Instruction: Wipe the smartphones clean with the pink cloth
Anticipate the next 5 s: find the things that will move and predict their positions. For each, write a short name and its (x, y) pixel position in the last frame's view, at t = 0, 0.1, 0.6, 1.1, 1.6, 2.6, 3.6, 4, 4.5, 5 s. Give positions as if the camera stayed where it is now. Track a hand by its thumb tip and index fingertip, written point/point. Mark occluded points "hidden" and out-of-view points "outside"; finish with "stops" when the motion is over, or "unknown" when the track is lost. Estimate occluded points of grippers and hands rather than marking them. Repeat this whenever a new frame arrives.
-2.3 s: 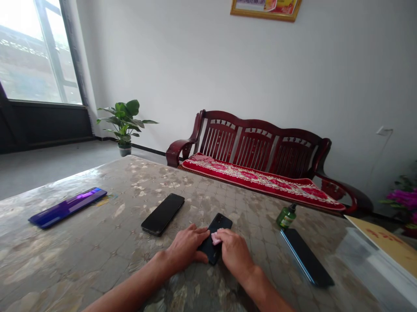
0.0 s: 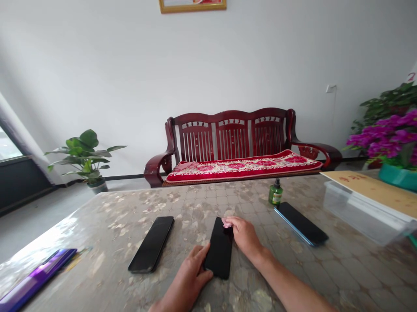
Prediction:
small pink cloth: (227, 223) (226, 223) (225, 225) (222, 238) (220, 225) (217, 237) (221, 237) (219, 224) (216, 224) (216, 226)
left hand: (210, 275)/(216, 246) (210, 275)/(217, 246) (212, 278)/(219, 253) (220, 279)/(222, 253) (225, 280)/(222, 255) (225, 278)/(223, 259) stops
right hand: (232, 225)/(221, 224) (232, 226)/(221, 226) (231, 227)/(221, 230) (228, 245)/(216, 238) (224, 233)/(216, 221) (222, 239)/(214, 237) (227, 239)/(218, 239) (224, 224)/(217, 226) (221, 225)/(215, 225) (221, 227)/(215, 228)

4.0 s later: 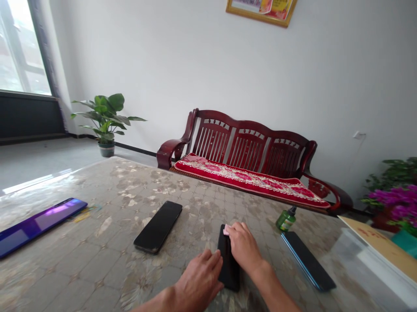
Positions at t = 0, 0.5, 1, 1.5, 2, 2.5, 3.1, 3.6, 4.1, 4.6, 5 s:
small pink cloth: (226, 230) (223, 228) (223, 231) (222, 235) (222, 240) (218, 240) (221, 238) (223, 233) (222, 230) (220, 231) (219, 236)
right hand: (233, 232)/(223, 231) (229, 232)/(221, 229) (229, 234)/(221, 232) (228, 238)/(220, 237) (227, 243)/(219, 243) (223, 243)/(217, 245) (226, 241)/(218, 241) (228, 236)/(221, 236) (228, 233)/(221, 233) (225, 233)/(218, 234) (223, 241)/(216, 243)

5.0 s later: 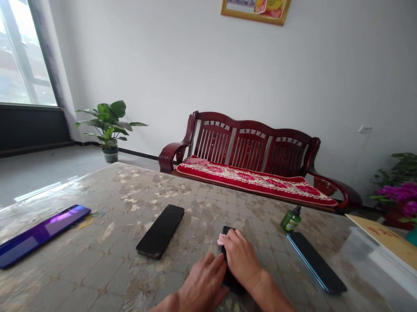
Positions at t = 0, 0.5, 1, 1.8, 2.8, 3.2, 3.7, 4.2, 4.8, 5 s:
dark smartphone: (233, 258) (232, 258) (232, 258) (232, 257) (231, 258) (232, 258) (232, 258) (225, 252) (222, 241) (225, 252)
small pink cloth: (222, 239) (222, 241) (222, 238) (221, 242) (227, 234) (230, 233) (241, 229) (240, 229) (237, 232) (236, 232)
left hand: (228, 294)/(227, 272) (227, 293)/(227, 272) (227, 292)/(227, 272) (226, 293)/(227, 271) (219, 287)/(227, 275) (215, 271)/(230, 259) (223, 253)/(242, 247) (209, 266)/(218, 237) (221, 256)/(213, 239) (226, 273)/(221, 244)
right hand: (226, 244)/(219, 246) (228, 245)/(220, 245) (229, 241)/(220, 242) (227, 245)/(220, 246) (232, 238)/(224, 236) (235, 236)/(227, 232) (243, 228)/(239, 223) (243, 229)/(239, 223) (240, 230)/(235, 226) (239, 230)/(235, 226)

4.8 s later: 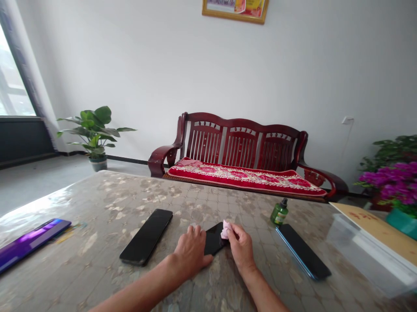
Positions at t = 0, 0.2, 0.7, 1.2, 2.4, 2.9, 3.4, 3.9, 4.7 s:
dark smartphone: (212, 240) (214, 251) (215, 259) (216, 259) (218, 257) (220, 251) stops
small pink cloth: (225, 230) (225, 230) (213, 236) (208, 235) (214, 233) (215, 232) (216, 230) (215, 231) (214, 239)
left hand: (210, 256)/(202, 239) (215, 272)/(211, 244) (212, 296)/(215, 264) (214, 296)/(215, 272) (218, 294)/(216, 273) (221, 282)/(218, 265) (221, 284)/(218, 266) (219, 282)/(218, 266) (218, 282)/(217, 267)
right hand: (228, 228)/(224, 224) (228, 228)/(224, 224) (217, 240)/(208, 238) (215, 239)/(205, 239) (219, 238)/(210, 237) (222, 235)/(210, 235) (222, 232)/(212, 232) (223, 235)/(213, 233) (224, 243)/(211, 241)

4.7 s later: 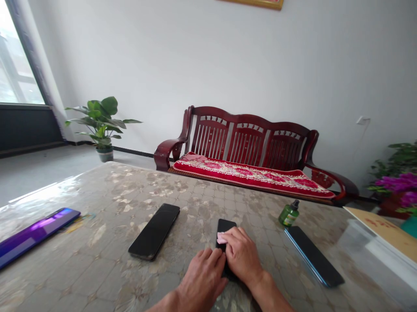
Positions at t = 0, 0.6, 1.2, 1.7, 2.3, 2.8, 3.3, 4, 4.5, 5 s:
dark smartphone: (227, 249) (227, 248) (227, 249) (227, 248) (224, 244) (224, 242) (225, 242) (225, 244) (224, 242) (221, 242)
small pink cloth: (222, 237) (221, 236) (221, 235) (221, 230) (219, 248) (222, 252) (222, 246) (223, 243) stops
left hand: (226, 281)/(225, 266) (226, 280)/(226, 267) (225, 280)/(227, 264) (225, 280)/(228, 261) (216, 269)/(222, 253) (211, 263)/(213, 250) (205, 260)/(213, 249) (210, 261)/(215, 259) (211, 256)/(217, 253) (206, 247)/(213, 244)
right hand: (232, 242)/(219, 239) (231, 242)/(218, 239) (231, 239)/(218, 235) (231, 234)/(218, 233) (229, 252)/(217, 252) (231, 255)/(225, 260) (227, 249)/(225, 254) (226, 245)/(225, 250) (226, 239)/(223, 246) (224, 242)/(221, 245)

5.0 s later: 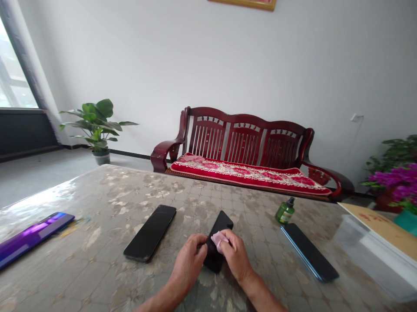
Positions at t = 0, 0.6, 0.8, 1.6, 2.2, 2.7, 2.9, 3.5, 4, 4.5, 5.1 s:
small pink cloth: (219, 240) (220, 240) (219, 240) (210, 233) (210, 235) (213, 235) (218, 230) (216, 232) (219, 230) (219, 230) (226, 225)
left hand: (203, 246)/(209, 243) (209, 251)/(212, 243) (206, 246)/(211, 239) (206, 243)/(209, 238) (206, 241)/(208, 239) (206, 243)/(208, 241) (204, 241)/(207, 239) (204, 242)/(207, 240) (203, 242)/(206, 239) (203, 242)/(206, 239) (199, 238)/(203, 235)
right hand: (220, 241)/(217, 244) (220, 240)/(217, 245) (220, 238)/(216, 244) (219, 241)/(210, 229) (216, 240)/(209, 230) (219, 240)/(211, 231) (225, 234)/(217, 227) (222, 238)/(215, 229) (226, 234)/(219, 227) (227, 234)/(218, 228) (232, 228)/(225, 222)

